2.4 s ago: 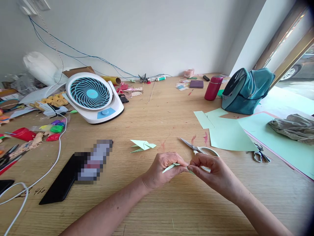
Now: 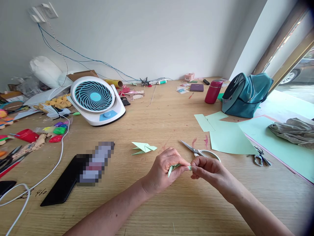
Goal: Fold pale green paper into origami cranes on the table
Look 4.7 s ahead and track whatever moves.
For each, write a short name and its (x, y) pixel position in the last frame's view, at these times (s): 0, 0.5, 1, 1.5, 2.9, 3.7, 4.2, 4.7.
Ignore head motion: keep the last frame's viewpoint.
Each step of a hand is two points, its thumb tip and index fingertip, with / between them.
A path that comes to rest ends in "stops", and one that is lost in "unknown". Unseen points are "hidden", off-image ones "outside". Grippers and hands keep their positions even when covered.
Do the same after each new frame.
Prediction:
pale green origami crane: (176, 167) (176, 169) (176, 170) (176, 170) (177, 175) (175, 174) (176, 168) (177, 165)
right hand: (190, 166)/(192, 173) (192, 165)/(194, 173) (192, 164)/(194, 172) (190, 164)/(193, 172) (192, 166)/(191, 171) (193, 167)/(192, 173) (194, 165)/(193, 170) (190, 166)/(190, 166)

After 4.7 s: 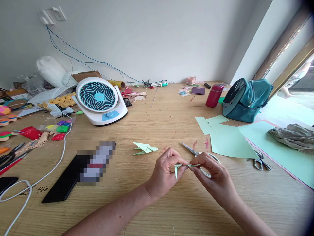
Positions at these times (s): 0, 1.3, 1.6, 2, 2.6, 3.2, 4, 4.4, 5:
pale green origami crane: (179, 167) (184, 162) (187, 164) (191, 162) (191, 163) (193, 164) (190, 164) (189, 164) (186, 170)
left hand: (187, 165)/(190, 166) (189, 166)/(185, 164) (189, 168)/(182, 163) (190, 166)/(189, 164) (188, 164)/(184, 165) (189, 165)/(186, 168) (189, 164)/(186, 165) (189, 162)/(182, 165) (188, 170)/(187, 170)
right hand: (191, 167)/(191, 168) (197, 166)/(201, 172) (189, 168)/(190, 164) (195, 160)/(196, 165) (191, 166)/(187, 169) (190, 166)/(193, 169) (188, 168)/(190, 171) (189, 167)/(189, 172) (182, 176)/(185, 177)

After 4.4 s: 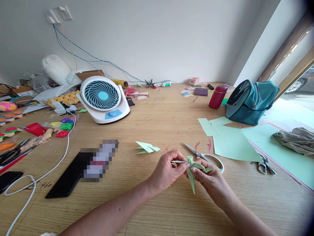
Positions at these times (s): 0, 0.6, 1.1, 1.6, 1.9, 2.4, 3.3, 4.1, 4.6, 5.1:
pale green origami crane: (192, 165) (189, 171) (189, 170) (192, 165) (193, 165) (196, 165) (194, 165) (194, 167) (197, 166) (199, 169)
left hand: (192, 163)/(185, 166) (191, 171)/(189, 171) (193, 170)/(191, 169) (191, 165)/(188, 168) (194, 166)/(188, 167) (192, 165)/(193, 163) (188, 165)/(191, 164) (181, 166)/(188, 166) (183, 163)/(189, 165) (184, 166)/(189, 169)
right hand: (192, 168)/(192, 173) (185, 177)/(187, 178) (187, 176)/(188, 175) (191, 169)/(190, 169) (191, 168)/(191, 172) (193, 164)/(190, 172) (193, 165)/(190, 170) (189, 170)/(191, 173) (192, 167)/(194, 174) (193, 170)/(193, 173)

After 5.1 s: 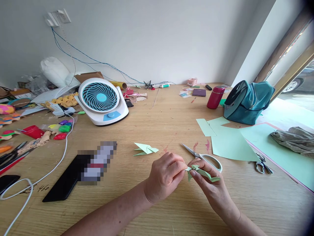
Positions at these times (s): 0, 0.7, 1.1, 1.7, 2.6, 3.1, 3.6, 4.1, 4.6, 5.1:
left hand: (182, 167)/(187, 170) (180, 166)/(185, 168) (180, 165)/(185, 169) (183, 168)/(187, 171) (185, 170)/(190, 171) (183, 171)/(191, 174) (185, 174)/(192, 170) (191, 168)/(188, 168) (191, 171)/(187, 166) (193, 174)/(186, 165)
right hand: (191, 170)/(191, 174) (189, 172)/(188, 178) (192, 171)/(185, 167) (191, 170)/(192, 176) (194, 167)/(196, 172) (192, 168)/(195, 176) (194, 168)/(195, 174) (191, 171)/(191, 175) stops

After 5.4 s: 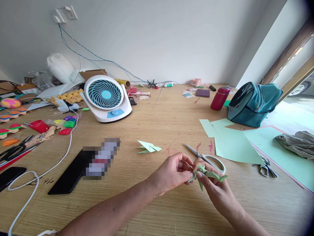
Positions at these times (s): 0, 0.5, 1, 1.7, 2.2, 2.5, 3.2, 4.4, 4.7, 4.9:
left hand: (199, 176)/(192, 167) (200, 175)/(194, 173) (198, 174)/(194, 177) (197, 174)/(196, 178) (190, 176)/(188, 178) (200, 178)/(195, 176) (194, 175)/(202, 179) (191, 172)/(198, 175) (193, 170)/(196, 174) (192, 170)/(196, 173)
right hand: (196, 172)/(193, 175) (199, 169)/(197, 173) (199, 169)/(197, 173) (198, 171)/(196, 175) (195, 172)/(195, 175) (202, 168)/(201, 171) (202, 170)/(201, 173) (198, 170)/(197, 174) (199, 170)/(198, 172) (199, 170)/(197, 171)

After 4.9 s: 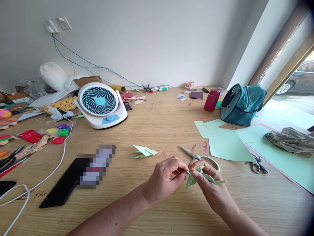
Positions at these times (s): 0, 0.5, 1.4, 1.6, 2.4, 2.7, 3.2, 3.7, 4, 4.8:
left hand: (186, 172)/(189, 175) (188, 174)/(187, 176) (194, 174)/(187, 173) (193, 172)/(187, 174) (191, 171)/(187, 173) (188, 169)/(185, 173) (187, 168)/(185, 170) (184, 170)/(184, 173) (188, 171)/(186, 172) (185, 171)/(181, 175)

